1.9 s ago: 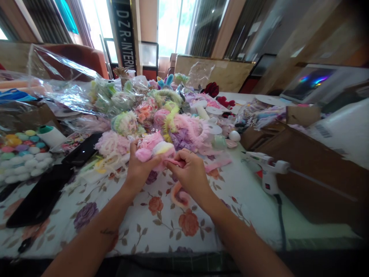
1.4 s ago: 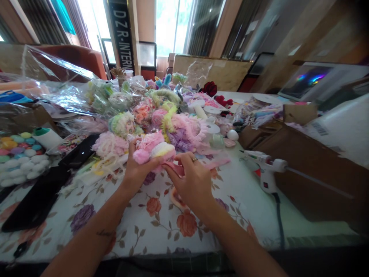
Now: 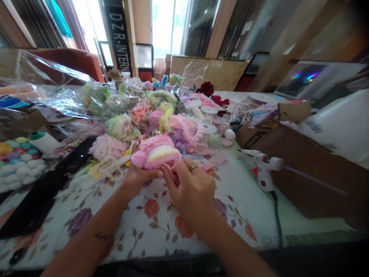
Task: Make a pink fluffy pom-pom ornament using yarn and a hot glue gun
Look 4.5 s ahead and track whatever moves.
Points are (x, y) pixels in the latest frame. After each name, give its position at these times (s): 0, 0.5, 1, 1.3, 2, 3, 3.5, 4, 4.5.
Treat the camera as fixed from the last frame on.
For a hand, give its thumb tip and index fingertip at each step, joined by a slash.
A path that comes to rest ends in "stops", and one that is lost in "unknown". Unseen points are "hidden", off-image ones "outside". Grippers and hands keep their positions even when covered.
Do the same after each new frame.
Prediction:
pink fluffy yarn ornament: (158, 153) (159, 155) (160, 157) (161, 158) (161, 161) (164, 160) (164, 163) stops
pink and peach chunky yarn strand: (172, 177) (168, 179) (174, 181) (175, 201) (172, 194) stops
left hand: (165, 171)/(152, 142) (163, 171)/(155, 143) (164, 173)/(158, 143) (164, 174)/(161, 144) (162, 164)/(163, 149) (157, 157)/(158, 143) (166, 167)/(155, 149) stops
right hand: (166, 163)/(173, 179) (169, 176)/(168, 177) (173, 174)/(176, 187) (175, 171)/(183, 183) (166, 161)/(182, 164) (172, 160)/(175, 155) (169, 166)/(171, 156) (170, 164)/(172, 156) (168, 167)/(170, 157)

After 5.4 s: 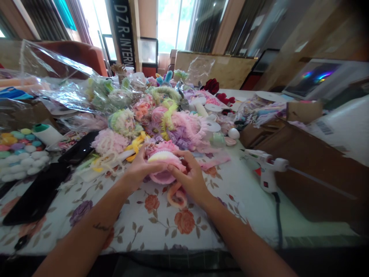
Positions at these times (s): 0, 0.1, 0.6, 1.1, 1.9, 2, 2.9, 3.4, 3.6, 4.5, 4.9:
left hand: (168, 164)/(157, 143) (168, 165)/(156, 143) (167, 162)/(158, 144) (166, 161)/(163, 145) (166, 160)/(161, 145) (163, 154)/(160, 145) (164, 161)/(158, 147) (167, 163)/(160, 149) (169, 163)/(158, 149) (167, 160)/(162, 148) (167, 159)/(163, 147)
right hand: (169, 165)/(172, 156) (169, 165)/(171, 156) (171, 162)/(173, 155) (175, 157)/(176, 156) (179, 153)/(178, 156) (180, 153)/(179, 155) (171, 161)/(173, 155) (170, 163)/(173, 157) (170, 164)/(172, 157) (177, 157)/(178, 155) (179, 155)/(178, 155)

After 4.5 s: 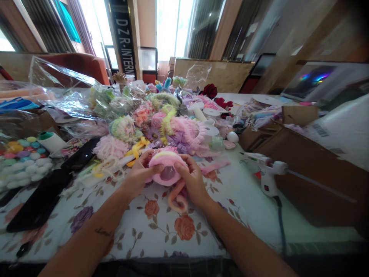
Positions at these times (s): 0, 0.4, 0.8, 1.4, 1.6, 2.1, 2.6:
pink fluffy yarn ornament: (166, 166) (168, 166) (169, 166) (168, 165) (171, 164) (166, 158) (169, 156)
pink and peach chunky yarn strand: (173, 195) (174, 195) (175, 194) (174, 195) (177, 194) (179, 192) (181, 193)
left hand: (165, 165)/(160, 153) (165, 164)/(161, 152) (166, 166)/(161, 148) (167, 166)/(162, 147) (156, 156)/(162, 148) (158, 154)/(154, 142) (162, 161)/(159, 148)
right hand: (175, 162)/(176, 160) (177, 160)/(177, 160) (178, 159)/(177, 159) (177, 159)/(176, 159) (181, 155)/(179, 157) (166, 173)/(174, 150) (170, 172)/(182, 143)

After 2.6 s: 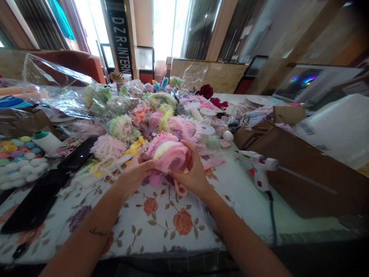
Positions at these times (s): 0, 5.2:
pink fluffy yarn ornament: (168, 154) (162, 159)
pink and peach chunky yarn strand: (179, 189) (140, 194)
left hand: (160, 159)/(158, 146) (161, 207)/(160, 164)
right hand: (168, 170)/(180, 142) (169, 162)/(171, 155)

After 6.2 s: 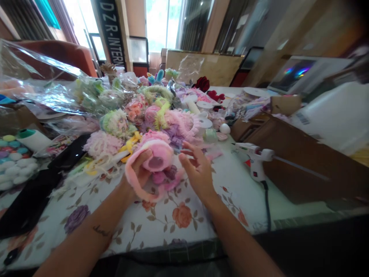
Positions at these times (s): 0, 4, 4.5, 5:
right hand: (180, 154)/(181, 145) (175, 184)/(174, 207) unknown

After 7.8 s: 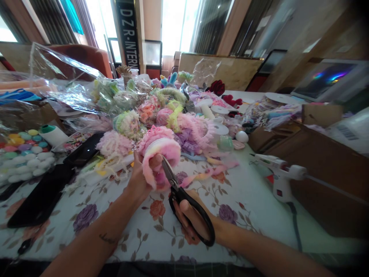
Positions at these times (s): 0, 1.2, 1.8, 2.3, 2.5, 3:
black-handled scissors: (180, 196) (187, 188) (173, 198) (170, 202) stops
pink and peach chunky yarn strand: (149, 178) (145, 175) (144, 173) (151, 178) (159, 182) (157, 191)
left hand: (161, 154)/(149, 148) (151, 146)/(148, 141) (151, 146)/(149, 143) unknown
right hand: (180, 201)/(184, 221) (179, 202)/(192, 203) (177, 184)/(174, 177) (156, 165)/(150, 168) (172, 169)/(168, 174) (164, 173)/(176, 143)

